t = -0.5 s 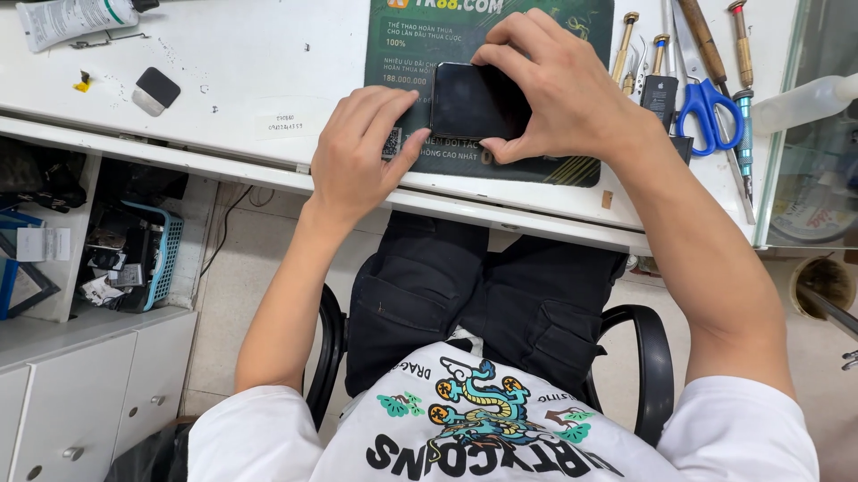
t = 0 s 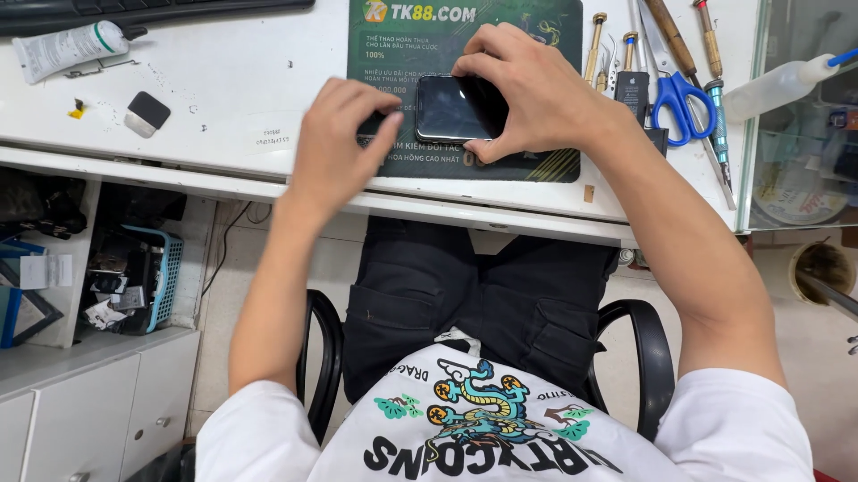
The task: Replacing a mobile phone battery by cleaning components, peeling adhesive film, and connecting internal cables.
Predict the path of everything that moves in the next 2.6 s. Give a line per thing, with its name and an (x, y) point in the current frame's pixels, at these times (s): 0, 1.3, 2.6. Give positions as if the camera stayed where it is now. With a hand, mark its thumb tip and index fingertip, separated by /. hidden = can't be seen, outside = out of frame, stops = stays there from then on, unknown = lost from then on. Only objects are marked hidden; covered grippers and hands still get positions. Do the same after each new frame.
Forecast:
left hand: (396, 109)/(399, 102) (452, 143)/(446, 53) (453, 144)/(445, 54)

